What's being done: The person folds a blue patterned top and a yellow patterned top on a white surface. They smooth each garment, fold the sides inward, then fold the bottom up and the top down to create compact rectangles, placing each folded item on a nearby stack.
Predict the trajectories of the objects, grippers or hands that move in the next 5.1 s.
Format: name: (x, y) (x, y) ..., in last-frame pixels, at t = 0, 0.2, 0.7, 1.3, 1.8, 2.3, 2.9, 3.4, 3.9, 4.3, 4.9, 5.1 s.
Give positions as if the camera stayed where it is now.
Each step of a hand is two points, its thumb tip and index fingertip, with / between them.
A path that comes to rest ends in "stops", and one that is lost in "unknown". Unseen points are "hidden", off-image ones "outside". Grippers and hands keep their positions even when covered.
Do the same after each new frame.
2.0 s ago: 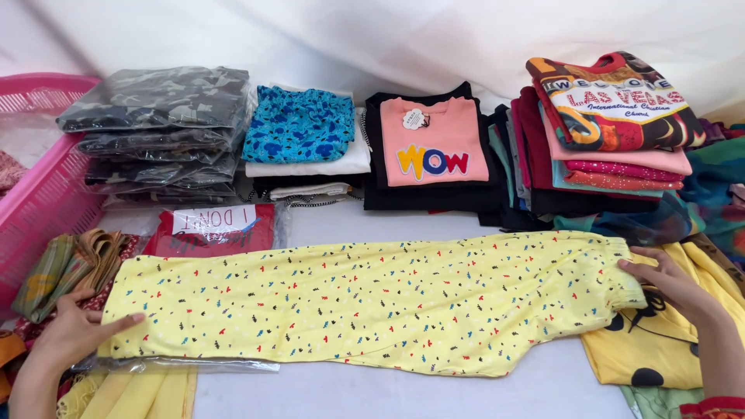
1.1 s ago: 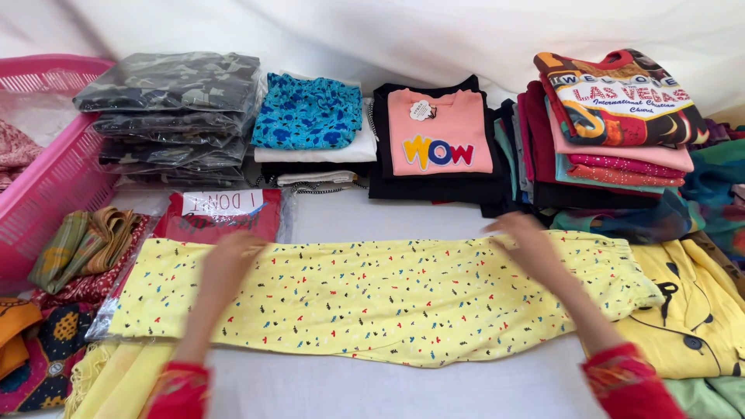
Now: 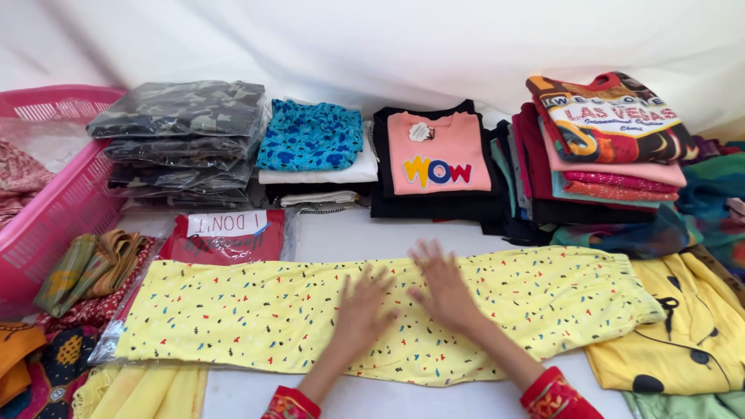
yellow patterned pants: (393, 317) (393, 317) (393, 317) (384, 305) (404, 309) (404, 309) (404, 309) (417, 309) (446, 311) (450, 311) stops
left hand: (400, 311)/(392, 279) (416, 327)/(404, 285) (414, 329)/(405, 287) (437, 371)/(437, 368) (390, 317)/(379, 285) (337, 280)/(327, 256) (264, 257)/(243, 233) (175, 295)/(140, 286) (254, 279)/(230, 255) (295, 286)/(271, 247) (245, 307)/(209, 292) (246, 296)/(214, 299)
right hand: (412, 289)/(419, 249) (439, 304)/(436, 270) (539, 311)/(549, 275) (550, 363)/(539, 343) (442, 303)/(439, 267) (446, 264)/(454, 238) (406, 268)/(415, 239) (375, 293)/(382, 262) stops

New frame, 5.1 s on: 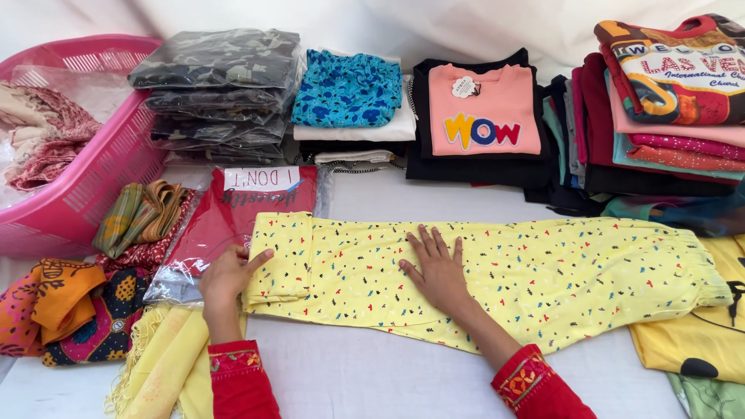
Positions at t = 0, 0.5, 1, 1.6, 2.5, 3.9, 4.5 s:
yellow patterned pants: (482, 284) (481, 284) (486, 283) (519, 284) (520, 283) (492, 281) (508, 280)
left hand: (274, 255)/(245, 256) (261, 272)/(253, 252) (285, 253)/(274, 227) (404, 288)/(396, 246) (378, 322)/(368, 243) (386, 238)/(384, 231) (448, 288)/(440, 247)
right hand: (401, 263)/(411, 232) (401, 262)/(410, 232) (399, 262)/(413, 231) (399, 259)/(396, 237) (379, 310)/(396, 246) (395, 238)/(395, 219) (466, 254)/(476, 219)

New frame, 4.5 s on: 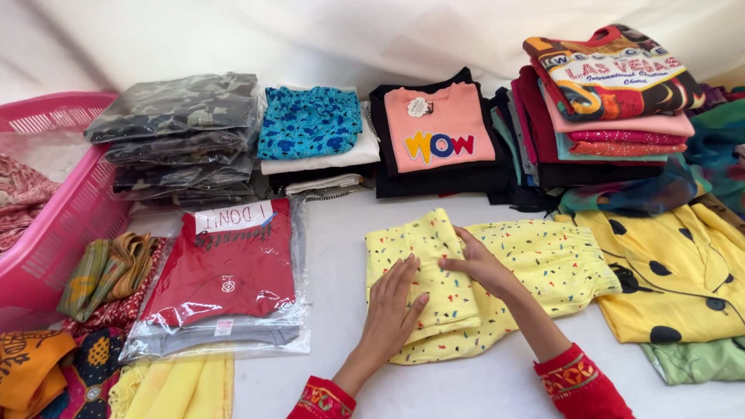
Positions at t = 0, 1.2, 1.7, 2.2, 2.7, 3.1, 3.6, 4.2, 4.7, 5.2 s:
yellow patterned pants: (480, 282) (468, 281) (419, 282) (478, 261) (496, 276) (494, 284) (490, 286) (481, 284) (488, 284) (434, 266)
left hand: (426, 297)/(413, 259) (378, 265)/(360, 255) (330, 257)/(313, 243) (502, 224)/(481, 207) (490, 300)/(468, 254) (481, 278)/(465, 241) (488, 281)/(462, 236) (430, 253)/(404, 233) (443, 252)/(447, 254) (395, 233)/(368, 209)
right hand: (438, 263)/(443, 228) (412, 270)/(428, 237) (364, 267)/(383, 237) (527, 219)/(492, 218) (535, 273)/(526, 235) (482, 262)/(489, 229) (494, 256)/(512, 225) (518, 245)/(538, 235) (517, 245)/(544, 234) (485, 256)/(504, 227)

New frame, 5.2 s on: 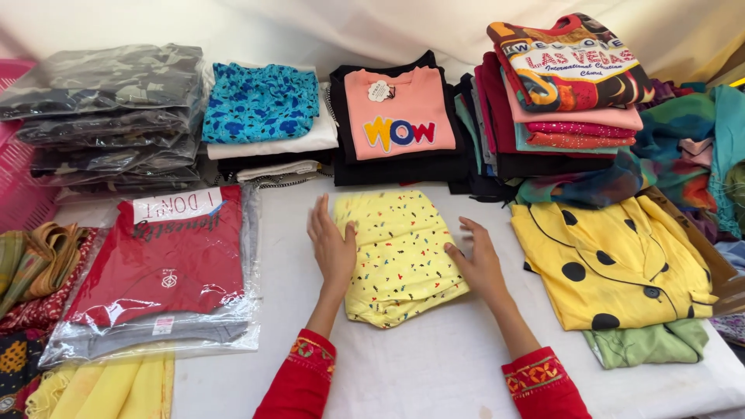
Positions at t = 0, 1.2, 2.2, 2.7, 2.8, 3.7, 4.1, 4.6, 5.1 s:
yellow patterned pants: (396, 256) (393, 261) (445, 286) (426, 293) stops
left hand: (358, 223)/(331, 199) (339, 219)/(305, 203) (363, 282)/(366, 231) (416, 270)/(394, 230) (432, 298)/(405, 243) (454, 322)/(438, 266) (455, 321)/(441, 265) (371, 296)/(337, 271) (397, 288)/(367, 264)
right hand: (446, 246)/(464, 217) (434, 254)/(453, 230) (464, 248)/(453, 236) (430, 284)/(423, 244) (447, 282)/(437, 240) (459, 261)/(463, 240) (454, 263)/(466, 237) stops

